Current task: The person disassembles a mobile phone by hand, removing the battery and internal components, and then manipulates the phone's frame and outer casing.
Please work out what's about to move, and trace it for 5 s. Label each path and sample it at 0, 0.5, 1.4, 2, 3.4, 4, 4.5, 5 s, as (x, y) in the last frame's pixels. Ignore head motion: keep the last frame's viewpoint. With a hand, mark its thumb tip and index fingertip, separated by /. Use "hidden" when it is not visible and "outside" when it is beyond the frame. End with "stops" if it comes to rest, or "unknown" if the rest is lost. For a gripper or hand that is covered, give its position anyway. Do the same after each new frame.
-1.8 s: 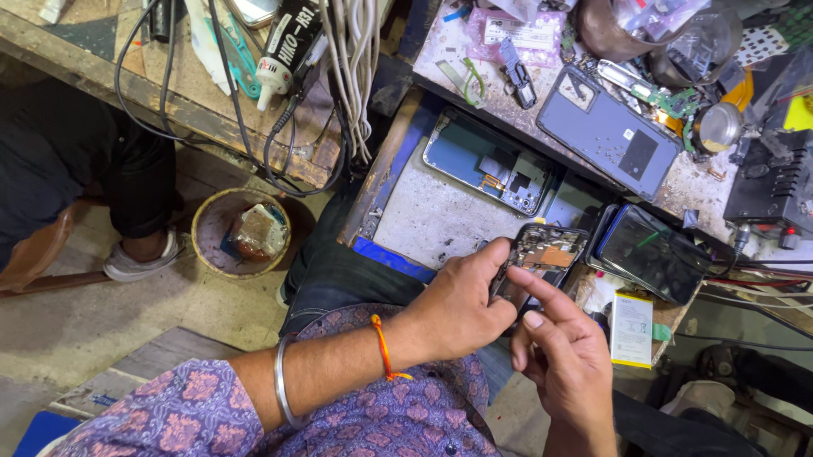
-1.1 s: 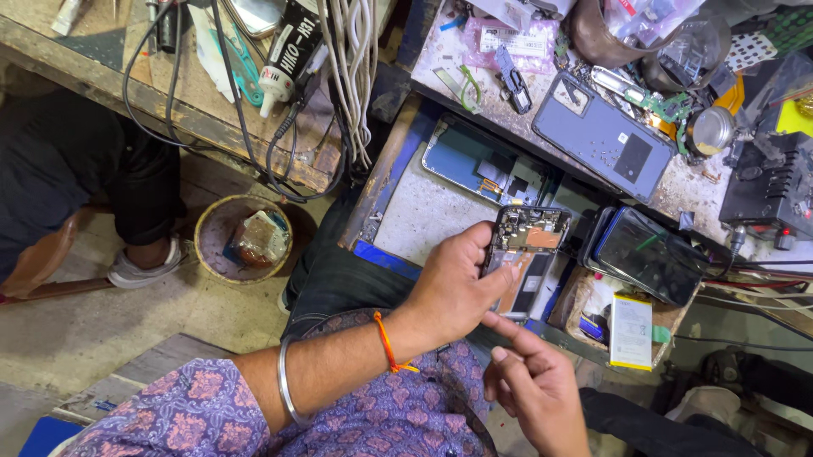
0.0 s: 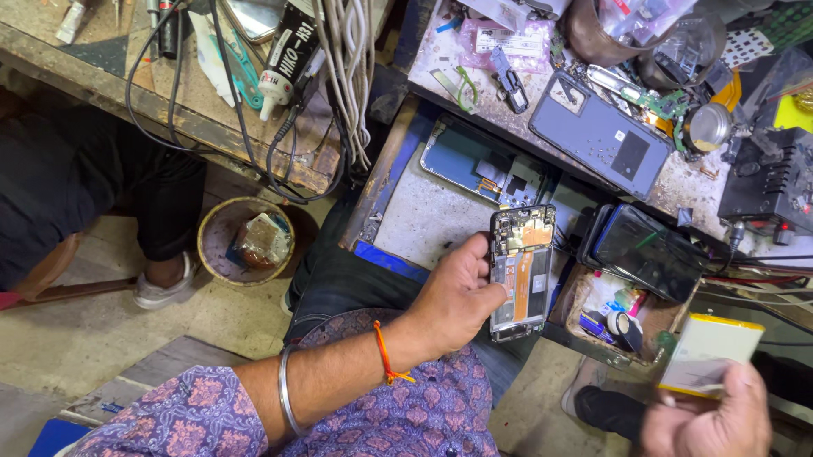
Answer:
opened phone body with exposed circuit board: (521, 272) (526, 267) (534, 263) (539, 267) (523, 277) (534, 290) stops
phone battery with yellow edges: (710, 357) (597, 312) (542, 286) (540, 290) (518, 300) (524, 310) (522, 313) (519, 304)
left hand: (514, 285)/(521, 258) (518, 287)/(527, 247) (520, 293)/(533, 258) (516, 302)/(540, 258) (513, 262)/(528, 258) (526, 285)/(524, 290) (529, 293)/(522, 290) (530, 302)/(522, 294)
right hand: (750, 377)/(723, 347) (600, 334)/(618, 336) (521, 310)/(545, 288) (508, 317)/(540, 289) (528, 326)/(547, 294) (573, 314)/(584, 278) (570, 290)/(579, 272) (561, 286)/(574, 269)

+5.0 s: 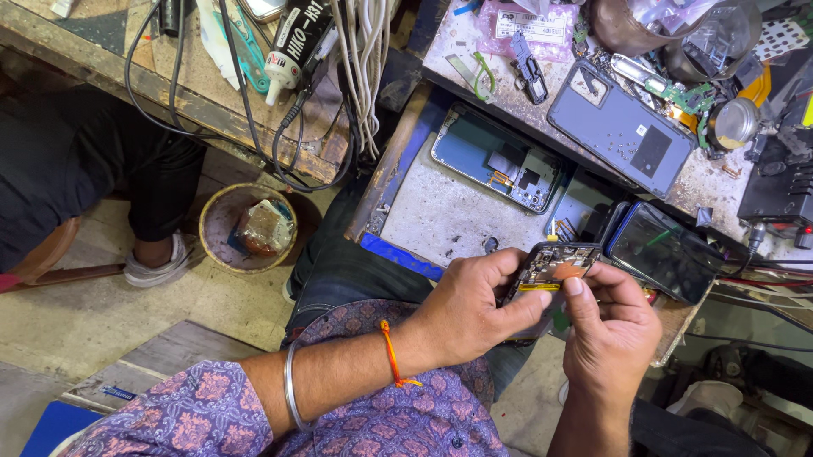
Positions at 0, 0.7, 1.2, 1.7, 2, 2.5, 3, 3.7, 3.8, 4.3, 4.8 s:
opened phone body with exposed circuit board: (544, 284) (539, 285) (540, 284) (537, 284) (533, 285) (535, 288) (534, 289) (520, 288) stops
phone battery with yellow edges: (536, 302) (521, 313) (520, 317) (520, 321) (519, 324) hidden hidden (514, 321) (514, 322) (511, 323) (509, 326)
left hand: (544, 299)/(535, 291) (544, 301)/(539, 283) (541, 299)/(548, 280) (540, 295)/(541, 283) (540, 297)/(547, 284) (544, 303)/(548, 287) (543, 307)/(536, 293) (531, 292)/(541, 279) (532, 294)/(541, 276) (532, 297)/(541, 283) (530, 297)/(538, 284)
right hand: (573, 283)/(587, 265) (561, 297)/(578, 275) (560, 297)/(584, 277) (556, 299)/(582, 276) (554, 302)/(584, 275) (551, 304)/(597, 273) (549, 307)/(605, 279) (554, 305)/(596, 264) (553, 306)/(592, 264) (548, 308)/(583, 270) (542, 312)/(578, 274)

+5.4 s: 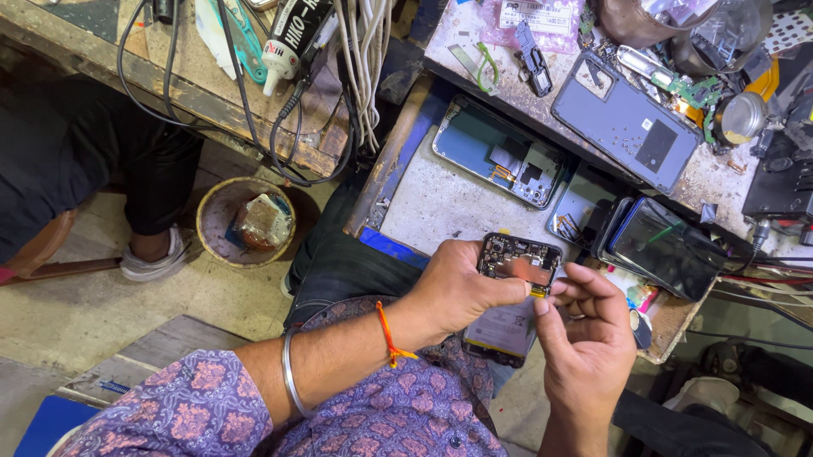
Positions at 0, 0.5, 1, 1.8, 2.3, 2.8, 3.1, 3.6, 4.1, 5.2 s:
opened phone body with exposed circuit board: (512, 289) (511, 289) (513, 288) (520, 286) (522, 275) (511, 279) (501, 282) (492, 282) (495, 276) (490, 281)
phone battery with yellow edges: (504, 322) (502, 322) (504, 323) (511, 311) (503, 313) (498, 315) (488, 313) (483, 309) (481, 316) (476, 313)
left hand: (527, 286)/(537, 278) (534, 296)/(532, 281) (532, 298)/(534, 277) (517, 278)/(526, 279) (516, 284)/(521, 286) (520, 291)/(524, 281) (515, 289)/(515, 281) (506, 284)/(506, 276) (501, 286)/(490, 282) (500, 287)/(497, 281)
right hand: (537, 302)/(574, 267) (538, 308)/(572, 270) (543, 303)/(577, 267) (549, 284)/(571, 244) (534, 282)/(562, 239) (536, 291)/(564, 237) (531, 298)/(554, 241) (545, 281)/(544, 266) (535, 277)/(533, 271) (534, 283)/(535, 276)

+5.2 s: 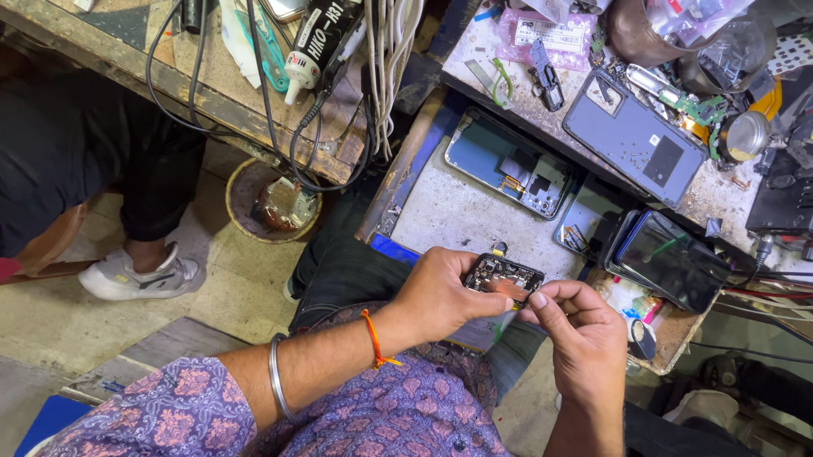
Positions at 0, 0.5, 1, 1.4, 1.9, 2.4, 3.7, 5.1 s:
opened phone body with exposed circuit board: (495, 294) (492, 297) (489, 305) (493, 291) (482, 295) (467, 295) (464, 290) (494, 299)
phone battery with yellow edges: (481, 326) (479, 328) (477, 327) (478, 327) (470, 324) (457, 319) (461, 310) (484, 321)
small SIM card tray: hidden hidden hidden hidden (525, 299) (523, 290) (474, 219) (474, 219)
left hand: (506, 301)/(502, 295) (506, 307)/(502, 295) (504, 303)/(498, 294) (504, 301)/(500, 291) (495, 300)/(491, 290) (482, 293)/(479, 283) (479, 279)/(489, 265) (508, 304)/(517, 287)
right hand: (539, 298)/(540, 291) (539, 299)/(537, 296) (545, 293)/(545, 291) (543, 291)/(541, 286) (549, 293)/(544, 291) (554, 286)/(557, 287) (577, 291)/(562, 278) (487, 355)/(485, 324)

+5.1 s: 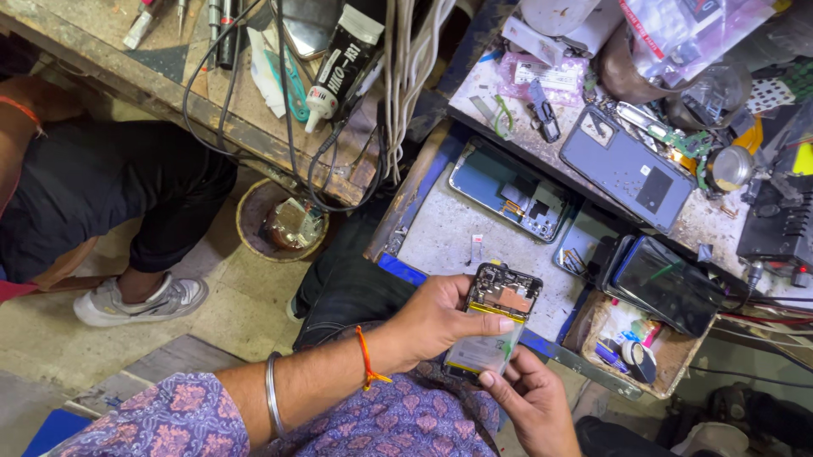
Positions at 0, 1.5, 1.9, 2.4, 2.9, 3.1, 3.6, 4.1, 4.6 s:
opened phone body with exposed circuit board: (493, 322) (441, 328) (459, 323) (480, 305) (502, 294) (503, 291) (504, 308) (500, 321) (504, 326)
phone battery with yellow edges: (484, 343) (433, 346) (453, 340) (475, 322) (483, 330) (484, 324) (495, 341) stops
silver phone frame with camera cover: (511, 190) (503, 196) (589, 229) (632, 340) (503, 337) (502, 336) (508, 341) (526, 337) (511, 329)
left hand: (506, 326)/(515, 309) (447, 325)/(457, 307) (446, 299)/(463, 300) (477, 303)/(495, 285) (493, 297)/(507, 297) (498, 309)/(506, 298) (503, 318)/(517, 291) (493, 287)/(503, 303) (504, 314)/(517, 303)
right hand: (487, 379)/(485, 349) (493, 198)/(501, 187) (587, 233)/(595, 233) (637, 316)/(649, 316) (477, 370)/(466, 356) (475, 369)/(455, 353) (566, 329)/(586, 296) (587, 310)/(583, 290) (564, 300)/(567, 280)

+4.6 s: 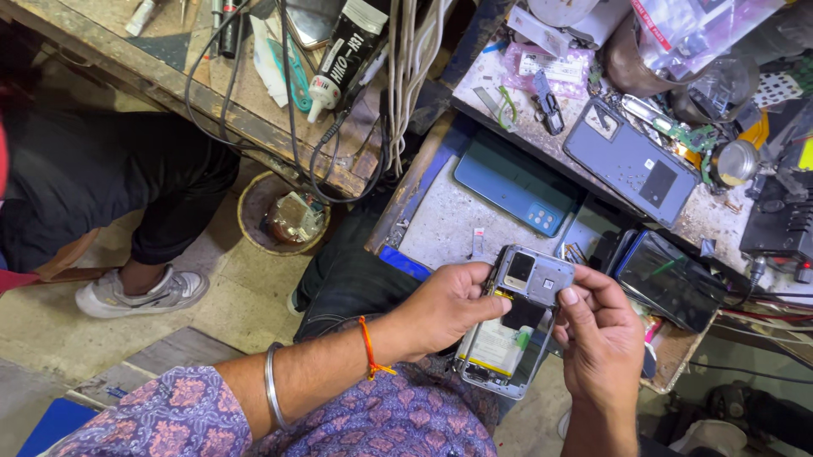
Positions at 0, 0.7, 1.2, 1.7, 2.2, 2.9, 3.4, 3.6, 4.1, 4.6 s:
opened phone body with exposed circuit board: (508, 317) (506, 323) (521, 325) (536, 317) (538, 312) (527, 314) (527, 312) (528, 311) (521, 308) (523, 291)
phone battery with yellow edges: (499, 338) (493, 344) (511, 350) (511, 349) (507, 350) (500, 352) (500, 350) (501, 350) (512, 332) (509, 322)
silver phone frame with camera cover: (514, 321) (508, 331) (481, 328) (489, 333) (490, 335) (479, 332) (482, 332) (481, 332) (480, 322) (510, 311)
left hand: (508, 306)/(521, 295) (506, 305)/(523, 297) (514, 318)/(515, 306) (518, 327)/(527, 306) (524, 329)/(536, 306) (519, 320)/(531, 304) (513, 318)/(530, 304) (518, 320)/(539, 301) (511, 305)/(511, 293) (509, 286)/(510, 277)
right hand: (570, 293)/(574, 273) (558, 329)/(553, 309) (570, 321)/(619, 291) (530, 310)/(565, 272) (529, 308)/(571, 270) (519, 307)/(554, 266) (521, 302)/(553, 261) (520, 302)/(554, 263) (545, 335)/(630, 310) (502, 388)/(541, 361)

